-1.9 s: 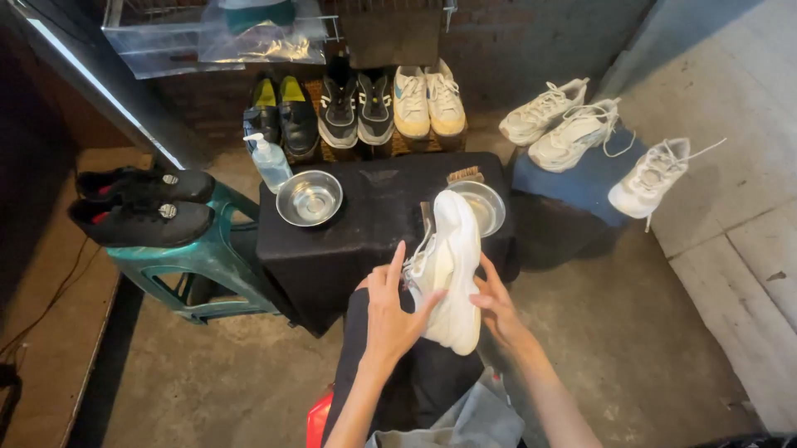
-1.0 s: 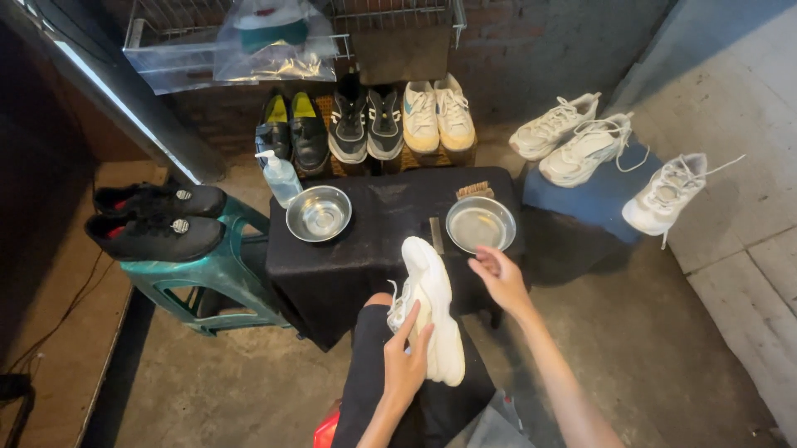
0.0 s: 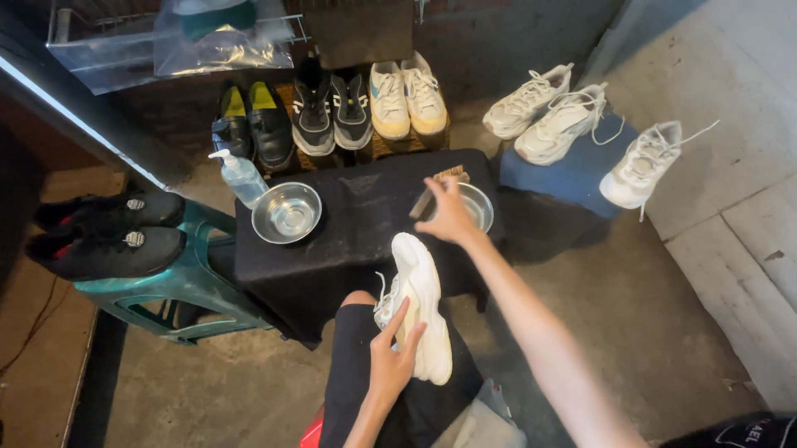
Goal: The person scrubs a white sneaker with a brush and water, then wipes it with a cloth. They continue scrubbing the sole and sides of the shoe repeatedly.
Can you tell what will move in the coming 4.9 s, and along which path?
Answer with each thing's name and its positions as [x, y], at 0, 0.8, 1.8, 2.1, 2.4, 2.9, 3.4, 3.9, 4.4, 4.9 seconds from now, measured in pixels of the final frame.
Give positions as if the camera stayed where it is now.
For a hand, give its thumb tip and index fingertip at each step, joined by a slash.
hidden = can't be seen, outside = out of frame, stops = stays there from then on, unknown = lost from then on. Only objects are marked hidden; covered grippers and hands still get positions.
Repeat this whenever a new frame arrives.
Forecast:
white sneaker: [418, 307] [423, 310] [435, 313] [434, 313] [436, 313] [438, 309] [440, 316] [438, 315] stops
dark rectangular scrub brush: [423, 203] [455, 206] [472, 212] [476, 220] [467, 290] [445, 409] [453, 359] [461, 400] [463, 366] [446, 426]
left hand: [423, 327]/[408, 299] [425, 321]/[410, 293] [434, 326]/[417, 293] [432, 324]/[416, 291] [437, 319]/[417, 283] [439, 331]/[421, 293] [438, 328]/[425, 293] [438, 333]/[422, 288] [443, 317]/[433, 273] [440, 317]/[432, 272]
right hand: [413, 229]/[426, 180] [441, 215]/[467, 180] [455, 220]/[484, 185] [460, 229]/[484, 190] [460, 301]/[475, 242] [453, 407]/[443, 335] [451, 349]/[458, 286] [458, 390]/[457, 320] [460, 361]/[462, 292] [452, 416]/[432, 343]

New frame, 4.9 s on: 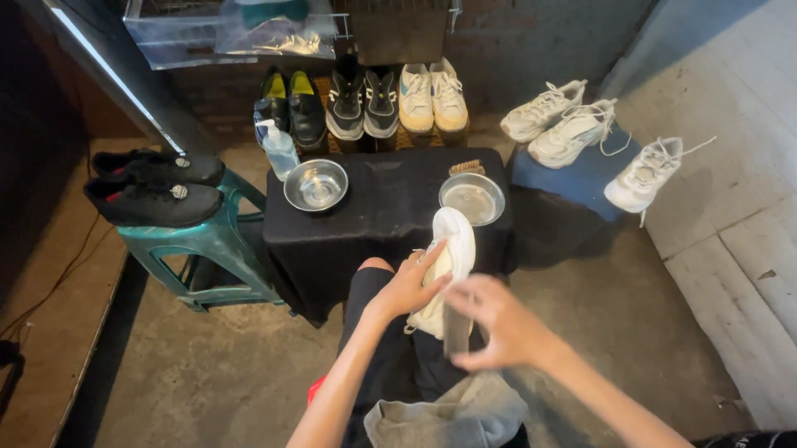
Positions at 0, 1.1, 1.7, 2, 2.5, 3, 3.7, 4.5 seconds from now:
dark rectangular scrub brush: [456, 327] [460, 349] [459, 335] [470, 324] [479, 268] [475, 243] [481, 226] [477, 239]
right hand: [453, 364]/[441, 296] [458, 377]/[449, 321] [450, 374]/[444, 306] [458, 362]/[463, 294] [467, 300]/[486, 240] [473, 277]/[467, 215] [478, 266]/[472, 207] [480, 270]/[462, 210]

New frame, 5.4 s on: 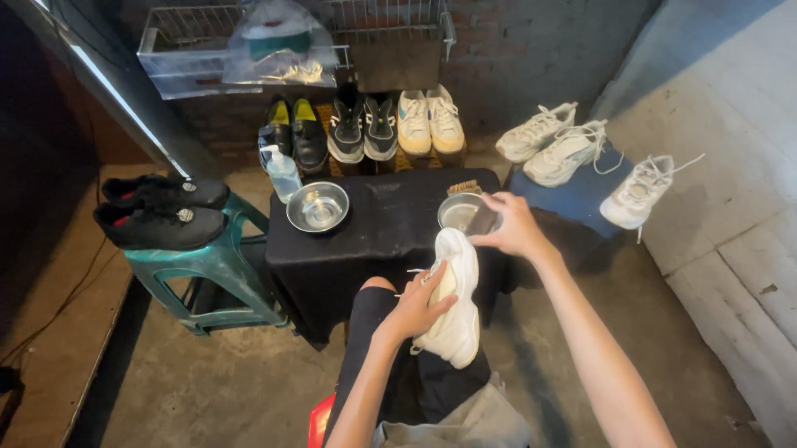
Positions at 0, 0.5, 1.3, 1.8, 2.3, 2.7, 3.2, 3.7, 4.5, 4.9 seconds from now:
dark rectangular scrub brush: [482, 220] [477, 211] [472, 252] [475, 275] [479, 265] [475, 290] [481, 272] [481, 269] [466, 345] [462, 359]
right hand: [469, 248]/[481, 197] [466, 237]/[475, 187] [472, 281]/[457, 230] [476, 307]/[464, 247] [474, 302]/[471, 240] [483, 321]/[460, 267] [477, 305]/[469, 247] [472, 305]/[480, 245] [460, 370]/[462, 314] [451, 374]/[466, 329]

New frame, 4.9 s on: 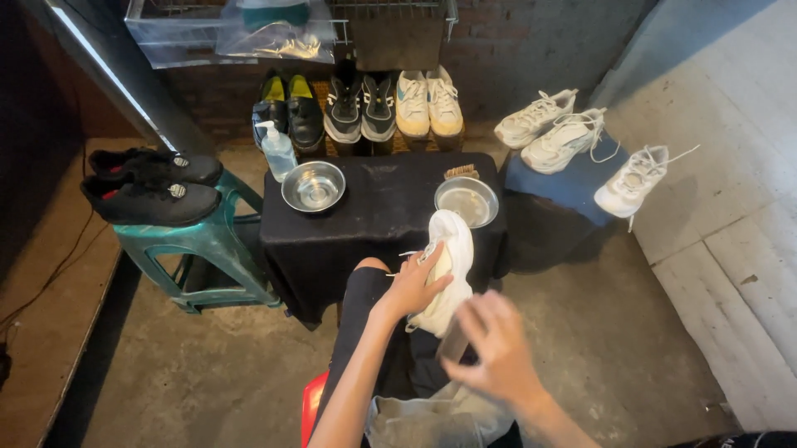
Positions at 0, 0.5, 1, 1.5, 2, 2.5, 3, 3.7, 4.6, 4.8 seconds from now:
dark rectangular scrub brush: [455, 340] [461, 325] [495, 272] [463, 311] [477, 286] [502, 265] [477, 299] [474, 301] [479, 230] [474, 222]
right hand: [443, 354]/[460, 310] [449, 344]/[465, 300] [480, 292]/[506, 248] [446, 341]/[461, 283] [462, 304]/[482, 263] [485, 281]/[513, 243] [465, 328]/[473, 270] [461, 330]/[475, 273] [466, 252]/[485, 208] [460, 244]/[479, 201]

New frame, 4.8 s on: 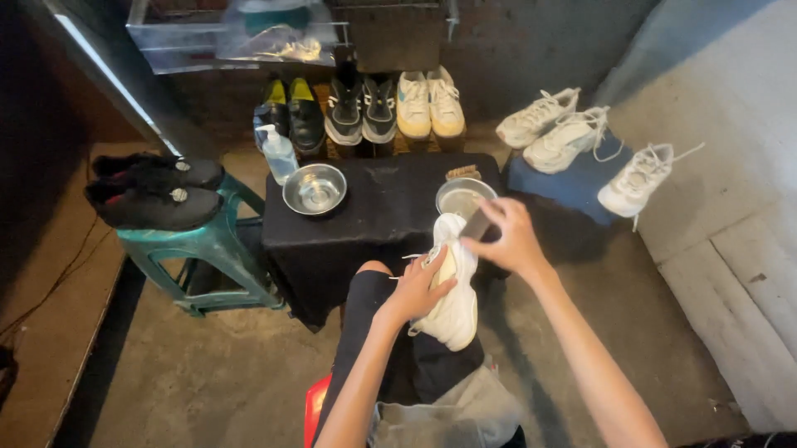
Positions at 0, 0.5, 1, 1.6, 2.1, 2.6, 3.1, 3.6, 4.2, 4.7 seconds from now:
dark rectangular scrub brush: [476, 224] [471, 193] [416, 215] [419, 212] [426, 206] stops
grey cloth: [458, 412] [458, 412] [458, 412] [458, 412] [458, 412] [478, 408] [489, 300] [468, 275] [482, 342] [462, 370]
right hand: [462, 246]/[480, 203] [453, 205]/[478, 165] [412, 231]/[412, 204] [416, 232]/[421, 199] [468, 249]/[465, 259] [394, 444]/[380, 423] [491, 250]/[492, 234] [451, 283]/[458, 264] [458, 289]/[468, 256] [460, 371]/[458, 368]

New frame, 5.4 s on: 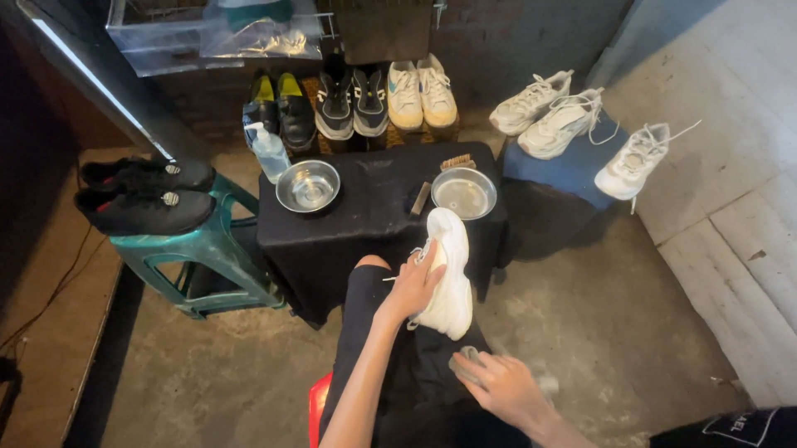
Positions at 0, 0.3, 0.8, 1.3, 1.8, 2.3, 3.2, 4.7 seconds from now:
grey cloth: [473, 365] [493, 325] [505, 337] [491, 326] [493, 316] [502, 314] [489, 302] [482, 285]
left hand: [443, 267]/[435, 243] [444, 268]/[436, 243] [443, 269]/[435, 243] [444, 270]/[436, 245] [449, 268]/[440, 242] [447, 269]/[438, 244] [449, 268]/[441, 244] [445, 298]/[441, 260]
right hand: [462, 376]/[455, 357] [469, 289]/[477, 267] [471, 298]/[468, 287] [468, 284]/[462, 272] [472, 264]/[473, 255] [469, 257]/[472, 246] [458, 230]/[462, 226] [460, 233]/[457, 216]

